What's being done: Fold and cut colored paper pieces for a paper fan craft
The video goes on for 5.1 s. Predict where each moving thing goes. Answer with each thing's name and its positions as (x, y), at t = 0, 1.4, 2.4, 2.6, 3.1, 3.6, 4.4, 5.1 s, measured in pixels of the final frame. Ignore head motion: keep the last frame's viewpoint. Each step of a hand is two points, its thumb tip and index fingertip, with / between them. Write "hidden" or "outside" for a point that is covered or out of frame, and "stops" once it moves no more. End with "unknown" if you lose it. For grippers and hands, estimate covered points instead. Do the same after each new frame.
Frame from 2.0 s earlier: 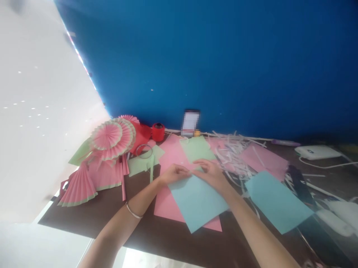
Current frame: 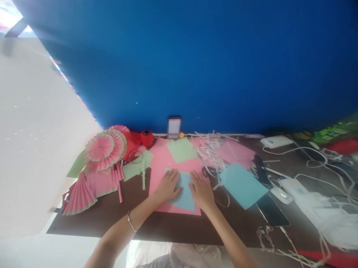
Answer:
light blue paper square: (182, 191) (182, 190) (182, 187) (186, 180) (192, 182) (191, 183) (189, 195) (170, 191)
left hand: (182, 188)/(181, 173) (185, 189)/(180, 172) (179, 172)/(180, 169) (180, 167)/(183, 168) (182, 176)/(187, 176) (183, 181)/(187, 184) (183, 183)/(186, 185) (162, 166)/(165, 166)
right hand: (190, 182)/(189, 172) (185, 181)/(184, 172) (191, 169)/(190, 170) (196, 170)/(192, 168) (200, 181)/(196, 182) (196, 185)/(191, 188) (196, 187)/(191, 189) (193, 171)/(190, 167)

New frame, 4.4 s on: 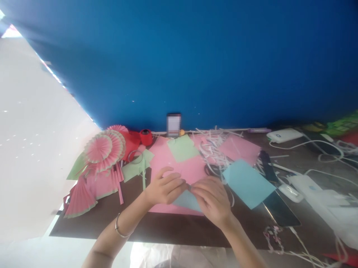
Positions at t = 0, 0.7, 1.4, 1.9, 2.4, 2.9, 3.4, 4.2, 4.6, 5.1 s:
light blue paper square: (187, 199) (170, 192) (150, 194) (178, 174) (177, 179) (174, 182) (174, 182) (174, 182) (174, 182) (162, 188)
narrow green paper strip: hidden hidden hidden hidden hidden (171, 155) (173, 170) (170, 175) (185, 166) (173, 172)
left hand: (182, 185)/(186, 187) (162, 166)/(165, 166) (135, 177)/(133, 175) (136, 176)/(139, 174) (169, 187)/(169, 177) (159, 174)/(160, 170) (169, 172)/(171, 175) (168, 178)/(172, 178) (164, 176)/(167, 175) (164, 175)/(167, 176)
right hand: (196, 189)/(190, 192) (194, 170)/(191, 167) (161, 173)/(160, 173) (195, 175)/(197, 177) (190, 158)/(185, 156) (173, 153)/(171, 155) (176, 170)/(174, 171) (172, 176)/(170, 177) (201, 161)/(200, 161) (236, 164)/(237, 158)

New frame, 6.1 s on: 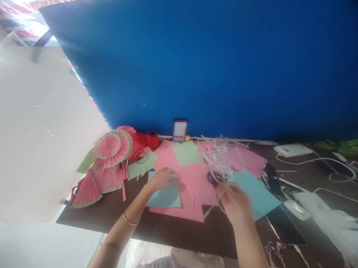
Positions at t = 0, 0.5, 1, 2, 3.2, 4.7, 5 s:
light blue paper square: (164, 191) (164, 191) (170, 165) (166, 160) (176, 168) (179, 164) (179, 164)
narrow green paper strip: (209, 211) (234, 230) (236, 237) (224, 228) (179, 166) (203, 194) (204, 199)
left hand: (176, 184)/(179, 180) (179, 192)/(179, 188) (161, 162)/(160, 163) (159, 157)/(155, 152) (175, 167)/(178, 170) (177, 173)/(179, 176) (176, 173)/(176, 178)
right hand: (223, 186)/(222, 188) (242, 200)/(242, 205) (242, 204)/(243, 208) (229, 200)/(232, 208) (180, 166)/(180, 171) (180, 169)/(179, 174) (181, 171)/(180, 172)

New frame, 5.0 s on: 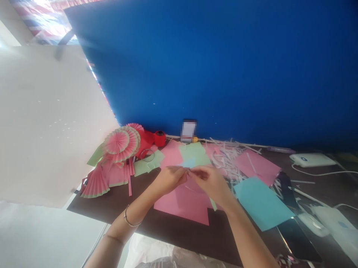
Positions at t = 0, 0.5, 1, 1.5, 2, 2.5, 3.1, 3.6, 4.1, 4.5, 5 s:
light blue paper square: (189, 165) (190, 165) (187, 169) (186, 172) (186, 172) (189, 165) (188, 167) (187, 178) (191, 175) (184, 182) (190, 178)
narrow green paper strip: (213, 202) (187, 170) (187, 171) (186, 172) hidden hidden hidden hidden hidden hidden hidden
left hand: (184, 174)/(184, 178) (181, 172)/(182, 177) (180, 173)/(180, 177) (180, 175)/(181, 177) (187, 174)/(188, 174) (180, 167)/(183, 169) (182, 172)/(184, 171) (188, 173)/(189, 167) (188, 171)/(191, 171) (186, 170)/(191, 173) (190, 169)/(191, 169)
right hand: (190, 171)/(188, 172) (191, 170)/(191, 172) (190, 171)/(188, 170) (190, 171)/(188, 173) (190, 172)/(187, 173) (192, 169)/(190, 170) (194, 168)/(188, 168) (194, 168)/(189, 170) (194, 168)/(191, 168) (194, 169)/(193, 173) (197, 169)/(194, 167)

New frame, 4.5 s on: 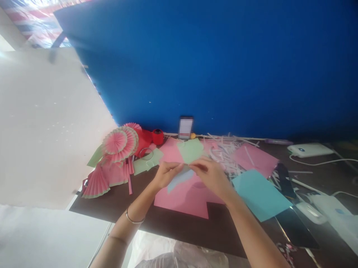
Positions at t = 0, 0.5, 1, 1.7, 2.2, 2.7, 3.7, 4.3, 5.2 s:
light blue paper square: (181, 177) (186, 174) (184, 174) (184, 170) (186, 175) (187, 177) (189, 176) (188, 179) (185, 188)
left hand: (183, 165)/(188, 168) (186, 165)/(187, 164) (182, 163)/(183, 164) (180, 162)/(181, 163) (188, 163)/(188, 165) (184, 163)/(185, 165) (190, 165)/(186, 162) (190, 165)/(190, 167) (188, 168)/(187, 172)
right hand: (189, 164)/(189, 168) (193, 164)/(190, 163) (196, 164)/(191, 161) (195, 162)/(193, 168) (194, 165)/(190, 167) (194, 164)/(192, 169) (198, 165)/(194, 170) (202, 167)/(199, 163) (200, 164)/(194, 159)

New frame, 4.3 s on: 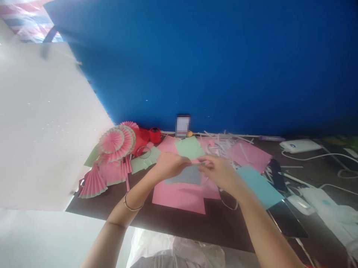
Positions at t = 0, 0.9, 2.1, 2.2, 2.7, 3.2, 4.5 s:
light blue paper square: (186, 176) (183, 185) (180, 177) (179, 175) (177, 167) stops
left hand: (187, 162)/(187, 164) (185, 165)/(184, 170) (172, 156)/(171, 163) (171, 156)/(168, 163) (166, 159)/(164, 152) (166, 180)/(170, 172) (161, 175)/(164, 175)
right hand: (199, 164)/(196, 160) (197, 161)/(191, 156) (195, 169)/(194, 166) (196, 168)/(195, 165) (208, 178)/(208, 180) (220, 170)/(225, 163) (192, 178)/(191, 180)

